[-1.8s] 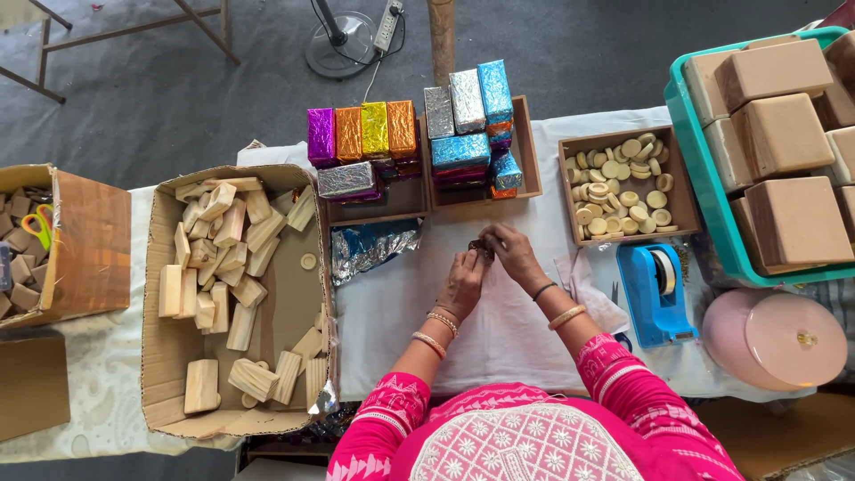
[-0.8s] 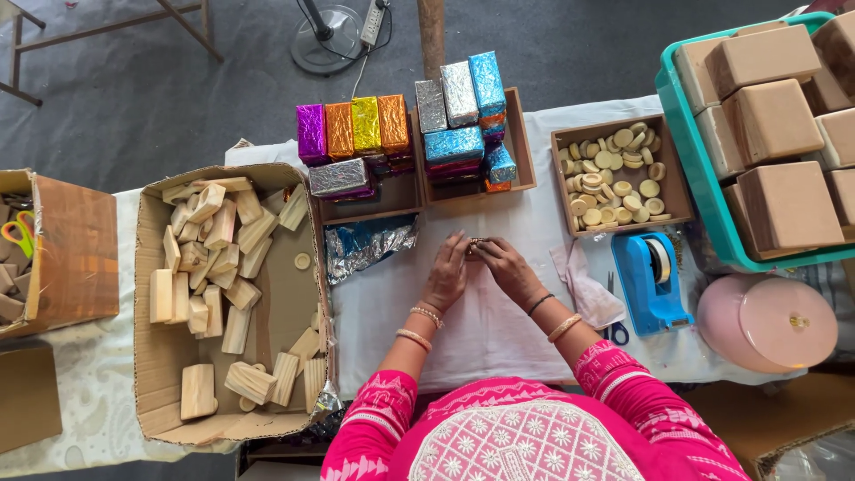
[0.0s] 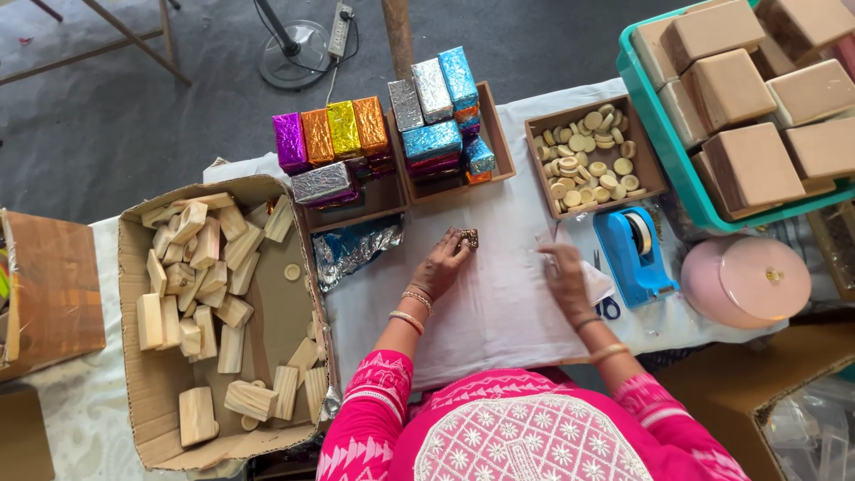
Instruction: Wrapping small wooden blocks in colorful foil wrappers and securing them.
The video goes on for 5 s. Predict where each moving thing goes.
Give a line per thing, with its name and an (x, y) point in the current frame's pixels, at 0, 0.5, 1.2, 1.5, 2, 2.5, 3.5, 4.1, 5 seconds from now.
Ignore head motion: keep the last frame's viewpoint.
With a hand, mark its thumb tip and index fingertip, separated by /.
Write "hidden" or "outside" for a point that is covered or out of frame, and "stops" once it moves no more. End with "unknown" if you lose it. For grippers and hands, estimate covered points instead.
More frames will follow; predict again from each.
left hand: (457, 254)/(464, 241) (454, 260)/(467, 237) (453, 255)/(466, 233) (451, 257)/(465, 236) (458, 264)/(467, 237) (455, 269)/(463, 235) (454, 265)/(460, 244) (453, 263)/(459, 241) (450, 242)/(440, 232)
right hand: (547, 263)/(542, 250) (664, 273)/(665, 268) (672, 282)/(682, 279) (665, 290)/(669, 290) (612, 302)/(614, 304) (468, 233)/(473, 233) (462, 240)/(467, 229) (467, 242)/(467, 225) (467, 248)/(463, 232)

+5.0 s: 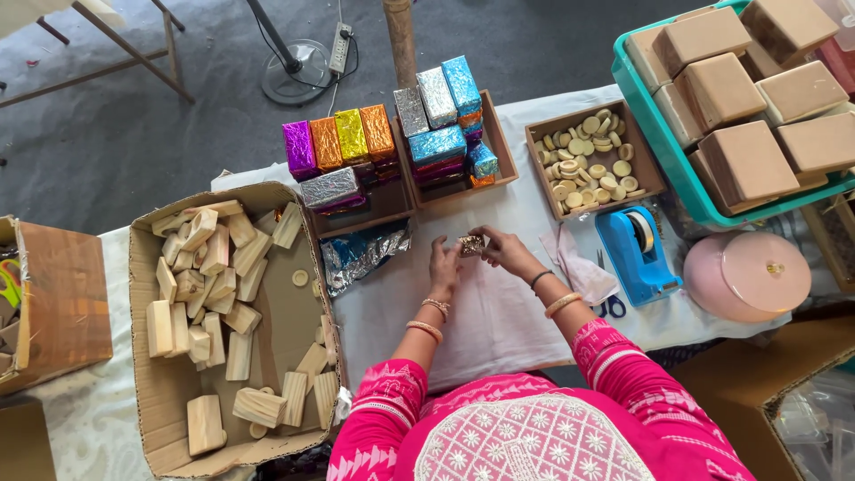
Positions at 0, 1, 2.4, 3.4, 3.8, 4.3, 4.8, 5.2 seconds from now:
brown foil-wrapped block: (472, 246) (433, 265) (420, 196) (422, 125) (420, 115) stops
left hand: (459, 245)/(447, 236) (430, 287)/(410, 260) (411, 220)/(398, 207) (415, 137)/(403, 131) (430, 217)/(417, 208) (448, 394)/(433, 359) (406, 412)/(401, 401) (284, 371)/(261, 368)
right hand: (477, 250)/(472, 234) (523, 303)/(518, 278) (529, 310)/(525, 287) (530, 308)/(525, 286) (530, 307)/(525, 285) (528, 301)/(522, 282) (523, 290)/(517, 272) (520, 290)/(514, 271)

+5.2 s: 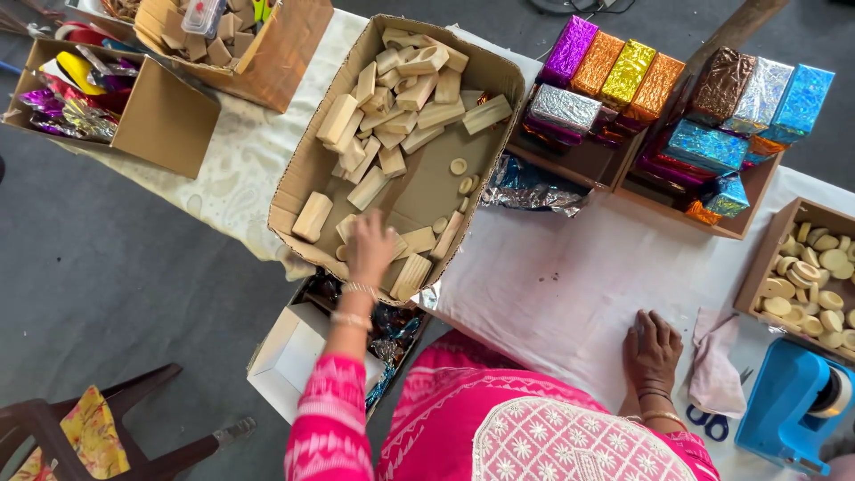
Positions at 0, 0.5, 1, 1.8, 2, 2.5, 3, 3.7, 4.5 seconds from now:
small wooden box with swivel lid: (370, 238) (371, 221) (488, 286) (621, 316) (626, 314) (639, 319) (637, 329) (616, 343) (641, 320)
pale pink cloth: (715, 369) (715, 369) (715, 369) (672, 298) (674, 309) (661, 323) (640, 305) (734, 366) (790, 377)
left hand: (393, 230)/(378, 214) (375, 223)/(367, 201) (485, 269)/(504, 277) (621, 294)/(632, 297) (625, 293)/(639, 296) (635, 296)/(652, 294) (628, 307)/(648, 308) (626, 341)/(633, 343) (638, 302)/(647, 317)
right hand: (632, 330)/(641, 311) (631, 330)/(641, 310) (635, 341)/(643, 325) (648, 318)/(658, 304) (636, 316)/(644, 308) (626, 322)/(630, 323) (638, 309)/(636, 294) (649, 318)/(649, 328) (667, 329)/(673, 310)

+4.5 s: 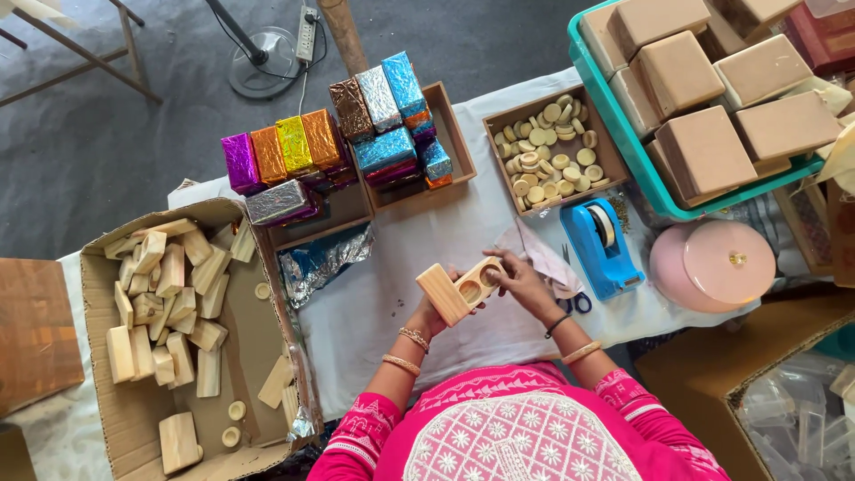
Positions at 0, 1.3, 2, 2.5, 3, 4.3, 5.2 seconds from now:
small wooden box with swivel lid: (458, 289) (458, 241) stops
small round wooden cup: hidden hidden (482, 254) (473, 288) (474, 289) (467, 311) (476, 308)
left hand: (455, 272)/(475, 273) (434, 327)/(430, 305) (467, 249)/(479, 239) (468, 251)/(476, 256) (471, 265)/(487, 268) (497, 293)/(504, 281) (501, 285)/(498, 285)
right hand: (490, 272)/(486, 253) (530, 178)/(536, 155) (486, 272)/(487, 257) (478, 299)/(475, 287) (470, 313)/(469, 296) (491, 331)/(480, 308) (515, 288)/(515, 274)

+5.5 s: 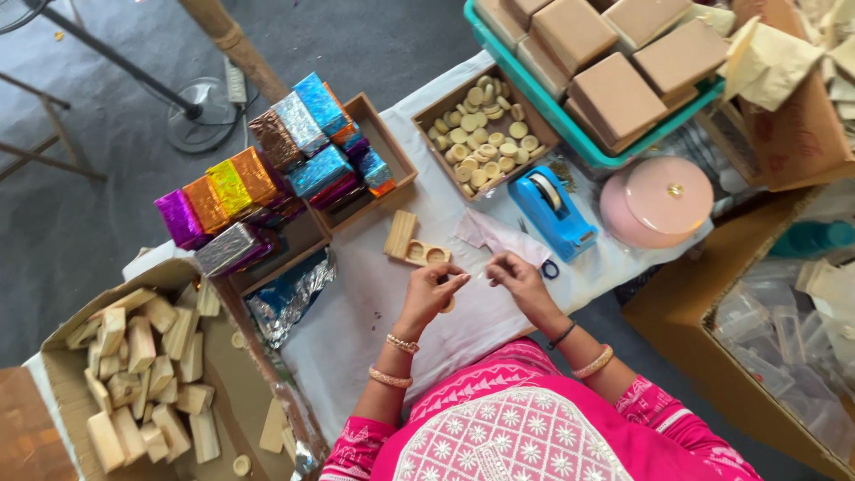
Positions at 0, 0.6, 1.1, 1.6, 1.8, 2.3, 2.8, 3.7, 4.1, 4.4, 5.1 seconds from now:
pale pink cloth: (501, 238) (501, 238) (501, 238) (450, 240) (423, 274) (447, 285) (500, 278) (449, 268) (473, 265) (469, 278) (518, 223)
small round wooden cup: (446, 303) (443, 284) (435, 282) (432, 283) (440, 287) (458, 296) (439, 257) stops
small round wooden cup: hidden hidden hidden hidden hidden hidden hidden (444, 273) (451, 283) (442, 297) (417, 247)
left hand: (467, 278)/(463, 278) (439, 265)/(451, 272) (446, 291)/(440, 270) (450, 292)/(433, 275) (452, 295)/(431, 281) (470, 306)/(460, 281) (448, 267)/(436, 247) (429, 247)/(440, 257) (458, 278)/(452, 281) (457, 296)/(452, 285) (416, 258)/(420, 244)
right hand: (496, 266)/(493, 266) (606, 236)/(610, 232) (557, 247)/(560, 233) (474, 261)/(467, 248) (453, 303)/(438, 289) (458, 280)/(453, 284) (519, 260)/(511, 269) (442, 281)/(440, 269) (459, 298)/(465, 285) (461, 309)/(466, 296) (469, 240)/(461, 229)

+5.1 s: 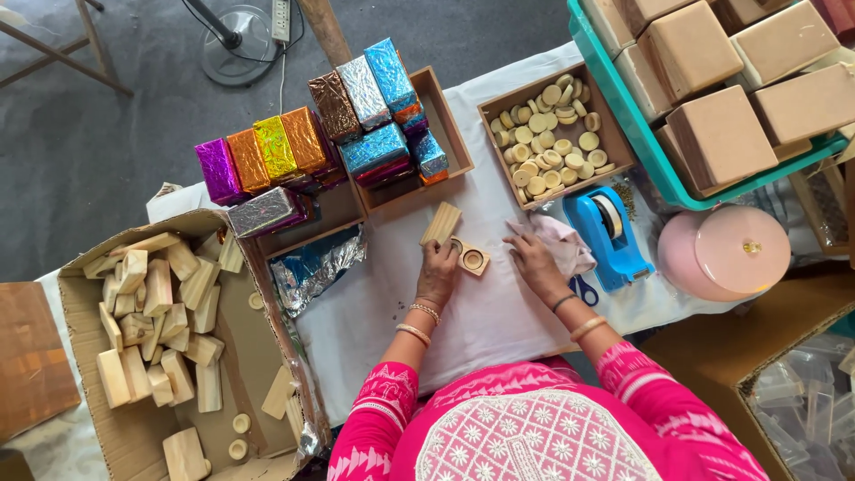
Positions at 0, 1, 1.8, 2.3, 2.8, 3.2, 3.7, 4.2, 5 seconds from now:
small wooden box with swivel lid: (453, 240) (453, 240) (457, 240) (459, 241) (460, 243) (472, 256) (465, 275) (444, 273) (444, 273)
left hand: (450, 260)/(457, 246) (464, 268)/(454, 239) (463, 268)/(456, 235) (464, 268)/(450, 229) (465, 266)/(433, 216) (462, 264)/(465, 234) (459, 278)/(466, 253) (433, 322)/(415, 291) (377, 394)/(359, 370)
right hand: (511, 253)/(505, 240) (502, 236)/(506, 234) (664, 264)/(670, 264) (660, 269)/(651, 262) (664, 273)/(674, 269) (624, 285)/(631, 280) (469, 298)/(471, 259) (469, 289)/(474, 255) (486, 303)/(489, 275)

